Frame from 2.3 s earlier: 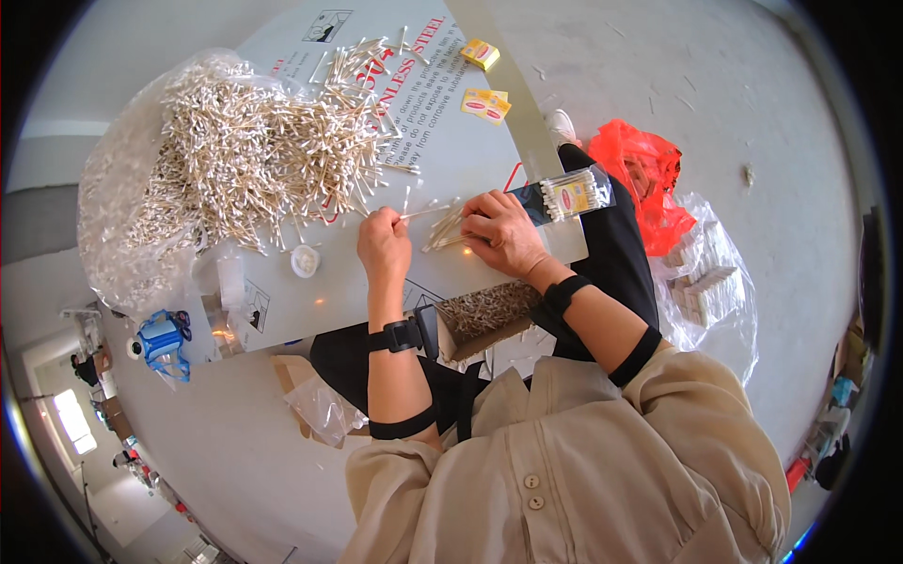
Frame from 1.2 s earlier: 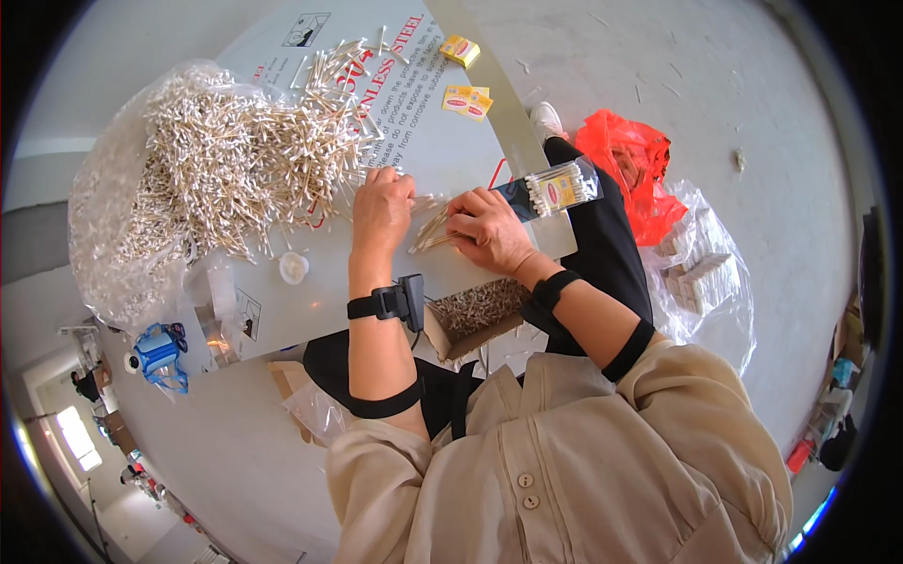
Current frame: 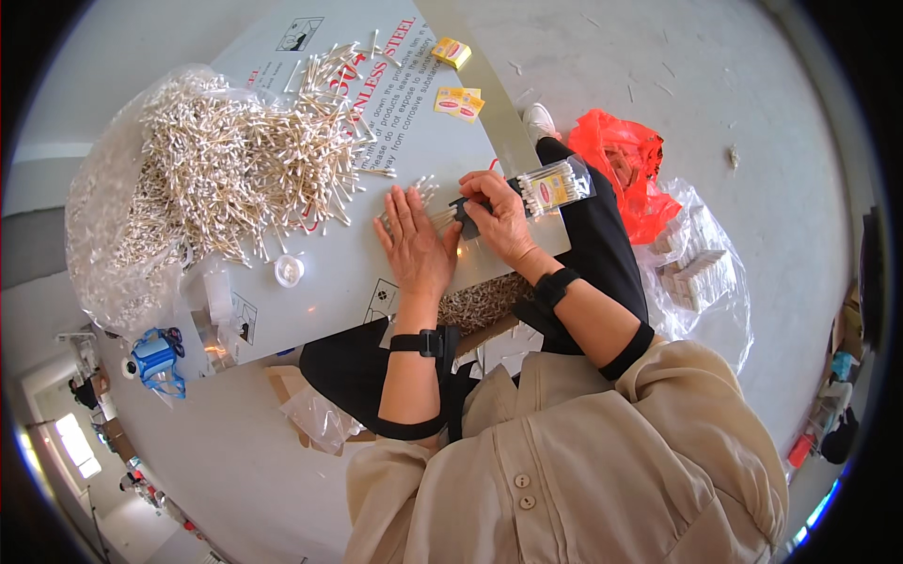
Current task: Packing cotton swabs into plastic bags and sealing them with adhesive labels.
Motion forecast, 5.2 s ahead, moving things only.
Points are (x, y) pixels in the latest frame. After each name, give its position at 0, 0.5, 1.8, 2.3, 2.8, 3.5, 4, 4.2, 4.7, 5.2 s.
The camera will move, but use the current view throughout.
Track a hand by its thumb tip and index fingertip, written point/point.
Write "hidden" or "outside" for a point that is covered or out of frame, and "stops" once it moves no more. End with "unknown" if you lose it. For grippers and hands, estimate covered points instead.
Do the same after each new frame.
bunch of cotton swabs: (435, 216) (429, 219) (443, 210) (446, 212) (453, 212) (454, 219) stops
left hand: (456, 226)/(409, 192) (390, 212)/(364, 194) (447, 238)/(443, 234) (438, 225)/(428, 204) (442, 207)/(429, 185) (425, 180)/(426, 178) (445, 218)/(436, 186) (433, 210)/(430, 195) (422, 190)/(421, 187) (420, 193)/(418, 191)
right hand: (470, 207)/(467, 193) (454, 185)/(445, 168) (476, 186)/(465, 181) (481, 183)/(469, 178) (459, 183)/(450, 169) (475, 193)/(470, 176) (477, 183)/(469, 173) stops

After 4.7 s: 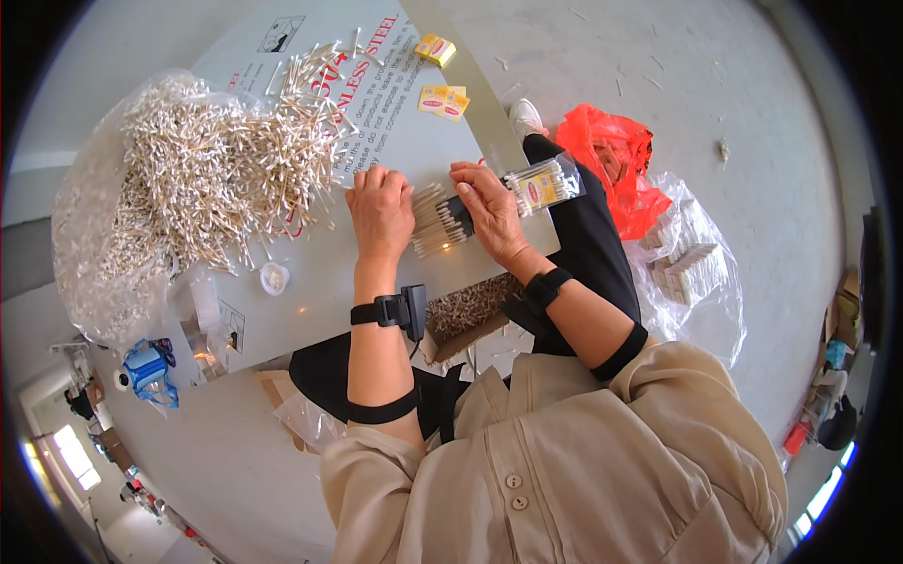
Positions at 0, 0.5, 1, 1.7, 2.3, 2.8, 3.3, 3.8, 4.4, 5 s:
left hand: (406, 192)/(404, 189) (404, 195)/(401, 194) (395, 196)/(397, 185) (370, 213)/(359, 191) (456, 233)/(407, 197) (451, 239)/(408, 196) (450, 227)/(414, 188) (416, 217)/(399, 187) (410, 202)/(385, 179) (456, 237)/(407, 185)
right hand: (460, 185)/(454, 178) (458, 186)/(456, 178) (460, 185)/(453, 180) (459, 183)/(449, 163) (464, 177)/(451, 166) (464, 180)/(450, 171) (463, 178)/(447, 169) (462, 186)/(450, 170) (462, 171)/(450, 154) (513, 194)/(492, 179)

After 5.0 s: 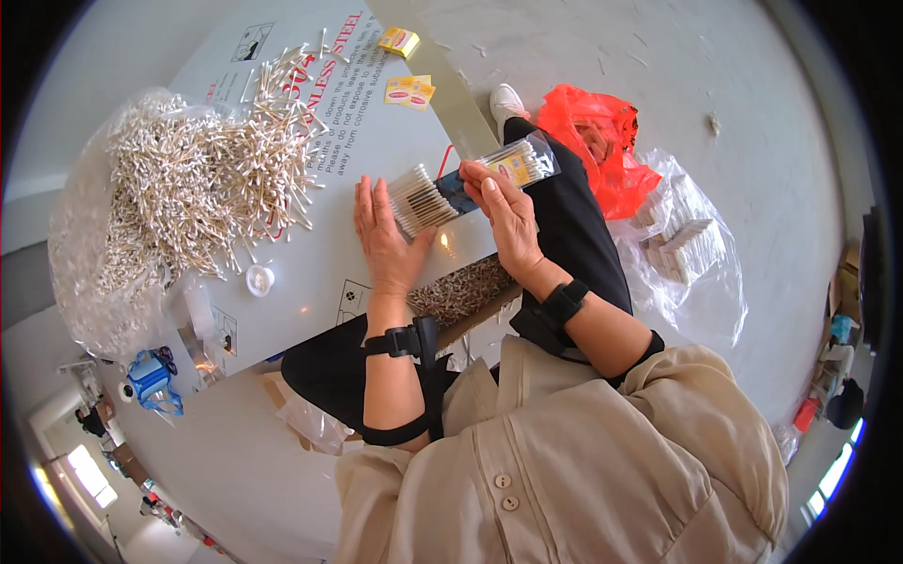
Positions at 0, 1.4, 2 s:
left hand: (435, 227)/(381, 178) (438, 236)/(379, 206) (375, 196)/(346, 177)
right hand: (487, 178)/(467, 165) (456, 212)/(452, 187) (440, 171)/(432, 150)

